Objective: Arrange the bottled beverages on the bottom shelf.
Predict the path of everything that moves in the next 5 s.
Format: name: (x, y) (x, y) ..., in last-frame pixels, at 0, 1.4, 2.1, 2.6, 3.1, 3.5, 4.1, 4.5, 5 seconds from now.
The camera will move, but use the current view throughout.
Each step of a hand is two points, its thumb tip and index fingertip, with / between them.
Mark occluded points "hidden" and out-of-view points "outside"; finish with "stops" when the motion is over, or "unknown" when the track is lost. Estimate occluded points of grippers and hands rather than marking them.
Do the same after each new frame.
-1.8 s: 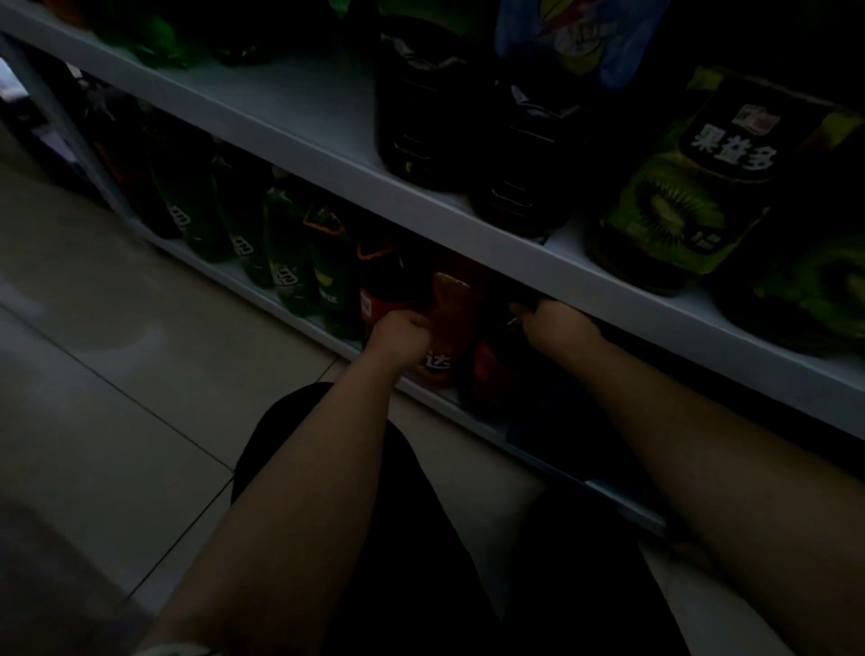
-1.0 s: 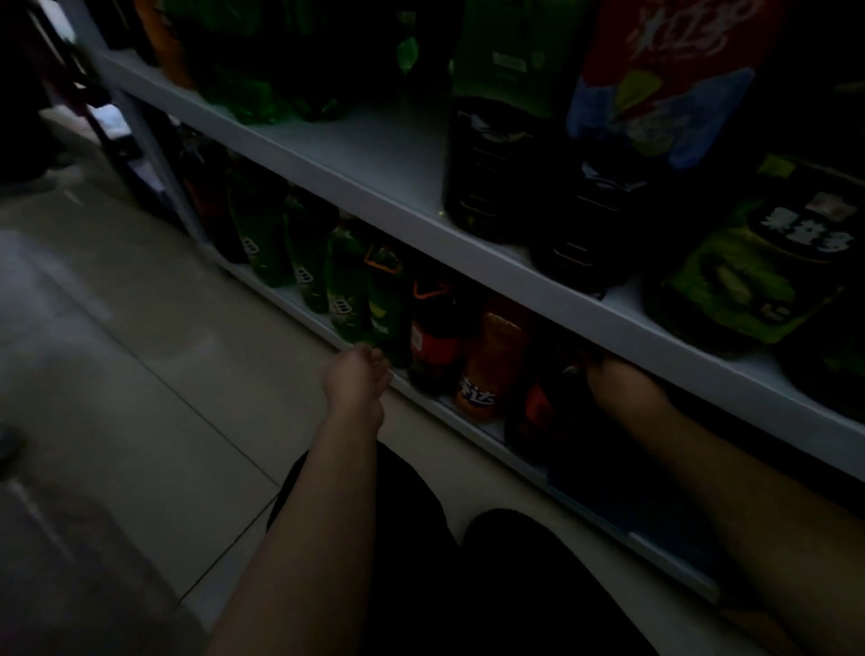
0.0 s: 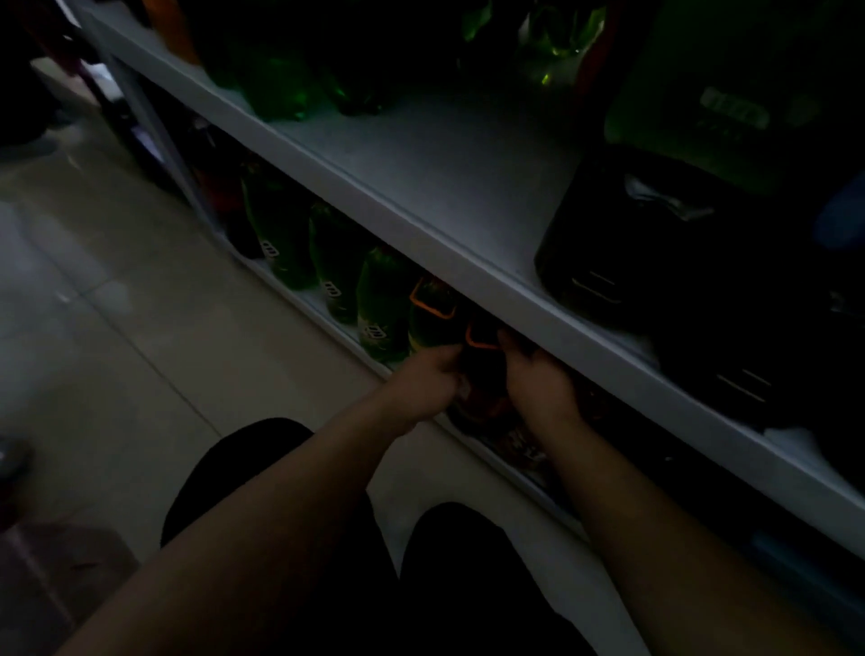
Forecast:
large green Sprite bottle: (277, 61) (277, 61) (277, 61) (277, 61) outside outside outside stops
left hand: (482, 374)/(500, 356) (488, 419)/(482, 388) (492, 429)/(477, 388) (351, 281)/(352, 291) (277, 52)/(226, 25) (296, 50)/(219, 40) (289, 45)/(218, 1) (298, 45)/(208, 7) (286, 61)/(223, 16)
right hand: (502, 332)/(492, 349) (540, 333)/(558, 317) (493, 361)/(527, 344) (331, 203)/(325, 190) (361, 94)/(375, 80) (353, 97)/(364, 88) (356, 92)/(361, 84) (359, 95)/(364, 86) (358, 95)/(356, 88)

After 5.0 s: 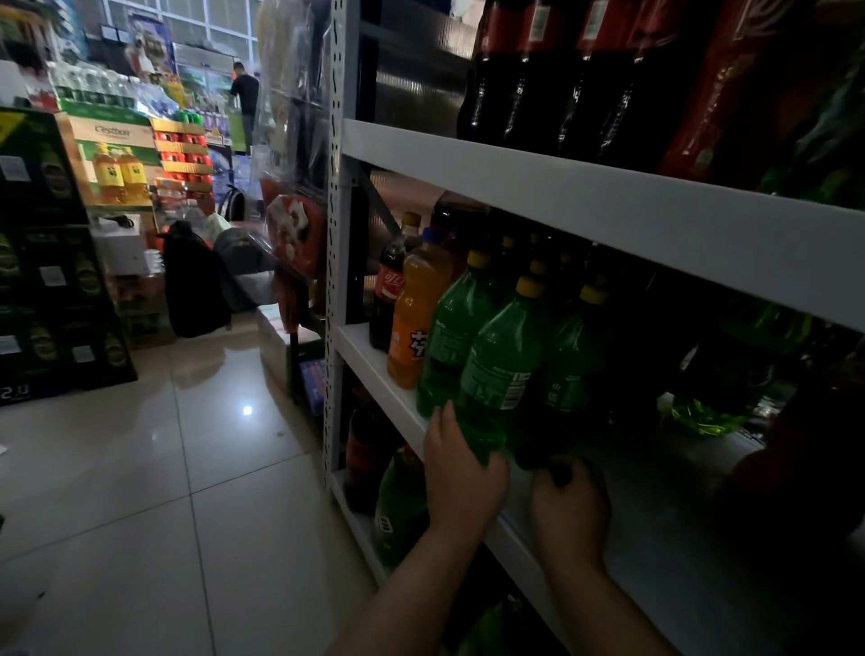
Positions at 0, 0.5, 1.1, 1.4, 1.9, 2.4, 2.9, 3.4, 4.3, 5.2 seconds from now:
left hand: (499, 443)/(457, 396) (499, 445)/(455, 406) (518, 439)/(451, 399) (526, 434)/(456, 401) (459, 389)/(426, 356) (449, 386)/(439, 358) (455, 288)/(429, 269) (488, 265)/(475, 246) (475, 273)/(489, 242) (457, 384)/(439, 318)
right hand: (546, 471)/(542, 461) (540, 469)/(540, 459) (539, 469)/(539, 459) (540, 468)/(539, 459) (541, 470)/(539, 457) (540, 468)/(536, 456) (540, 478)/(538, 466) (534, 461)/(529, 465) (493, 439)/(522, 430) (454, 415)/(517, 412)

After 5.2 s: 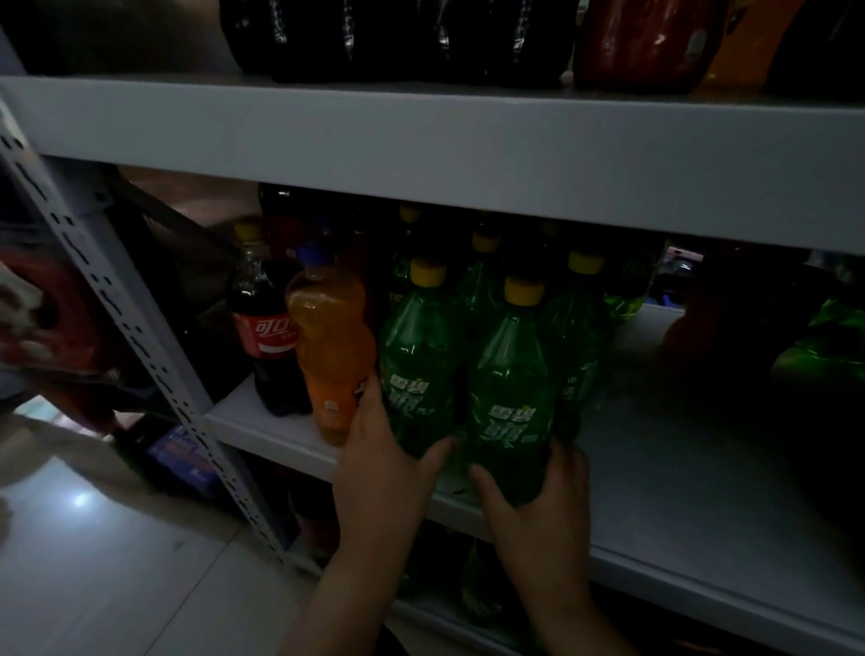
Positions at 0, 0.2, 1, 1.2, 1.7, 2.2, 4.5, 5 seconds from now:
left hand: (457, 433)/(382, 359) (448, 432)/(393, 361) (371, 415)/(314, 374) (375, 435)/(343, 366) (367, 432)/(344, 371) (318, 361)/(252, 325) unknown

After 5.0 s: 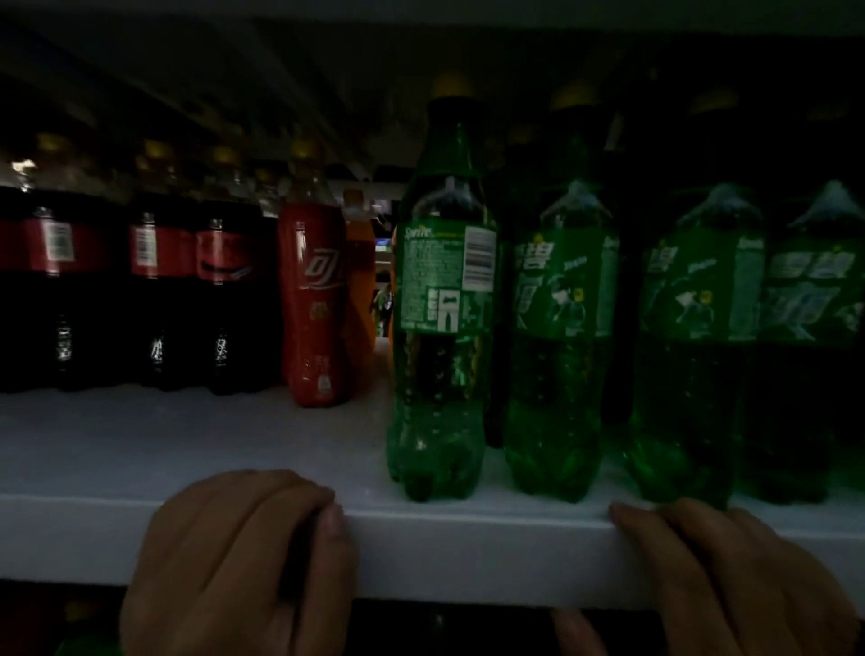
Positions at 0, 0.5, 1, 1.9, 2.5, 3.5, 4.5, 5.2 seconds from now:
small green Sprite bottle: (443, 298) (443, 298) (443, 298) (451, 325) (455, 333) (451, 340) (443, 339) (476, 335)
small green Sprite bottle: (562, 298) (562, 298) (562, 298) (560, 317) (567, 332) (558, 339) (563, 338) (606, 299)

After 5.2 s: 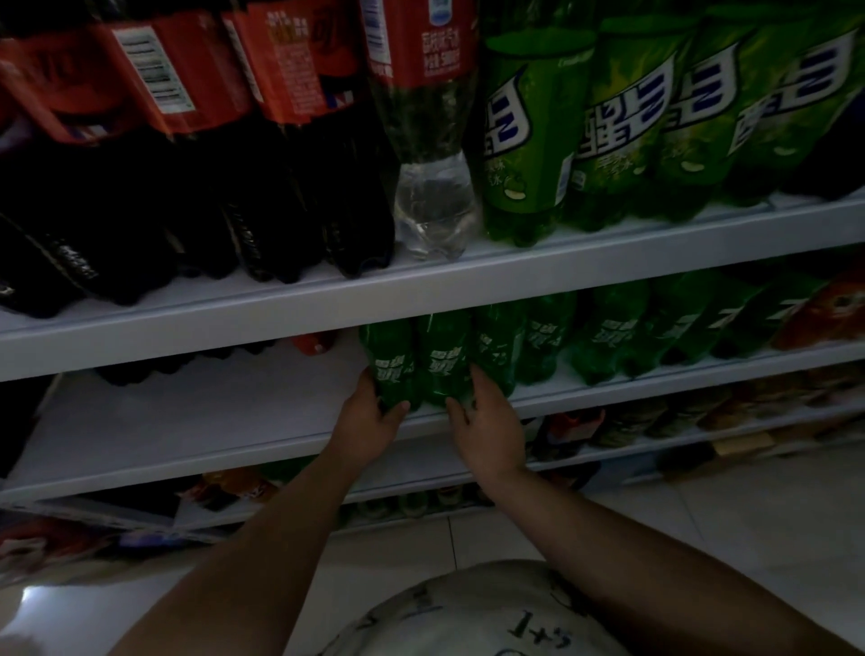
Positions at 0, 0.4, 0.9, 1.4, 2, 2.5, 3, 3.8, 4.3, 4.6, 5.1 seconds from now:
left hand: (407, 399)/(383, 360) (395, 399)/(365, 356) (367, 399)/(345, 367) (388, 401)/(374, 369) (387, 402)/(375, 375) (390, 396)/(374, 366) (412, 390)/(379, 364) (403, 400)/(380, 371) (403, 400)/(378, 372) (403, 401)/(380, 375) (423, 405)/(378, 382)
right hand: (450, 394)/(472, 360) (470, 376)/(527, 342) (489, 374)/(525, 335) (468, 379)/(510, 355) (488, 383)/(502, 367) (478, 368)/(498, 332) (475, 370)/(504, 337) (522, 349)/(560, 326) (513, 366)/(555, 353) (527, 369)/(558, 352) (544, 383)/(565, 358)

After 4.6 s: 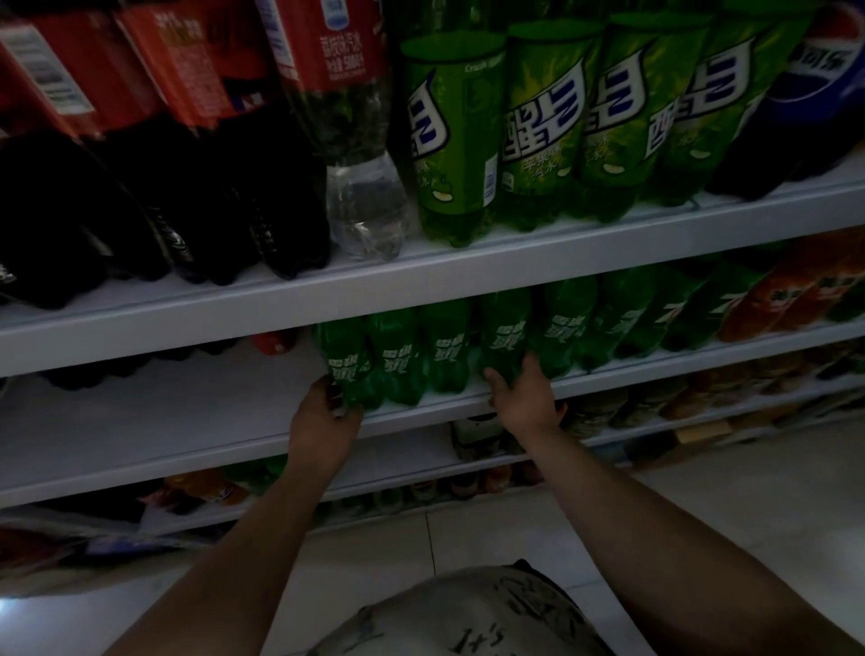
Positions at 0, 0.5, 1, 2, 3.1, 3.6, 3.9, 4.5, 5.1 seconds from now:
left hand: (361, 401)/(339, 375) (381, 403)/(336, 382) (397, 390)/(347, 369) (525, 403)/(514, 393) outside outside outside outside outside
right hand: (485, 365)/(516, 348) (500, 379)/(521, 354) (616, 342)/(639, 326) (707, 356)/(711, 342) outside outside outside outside outside

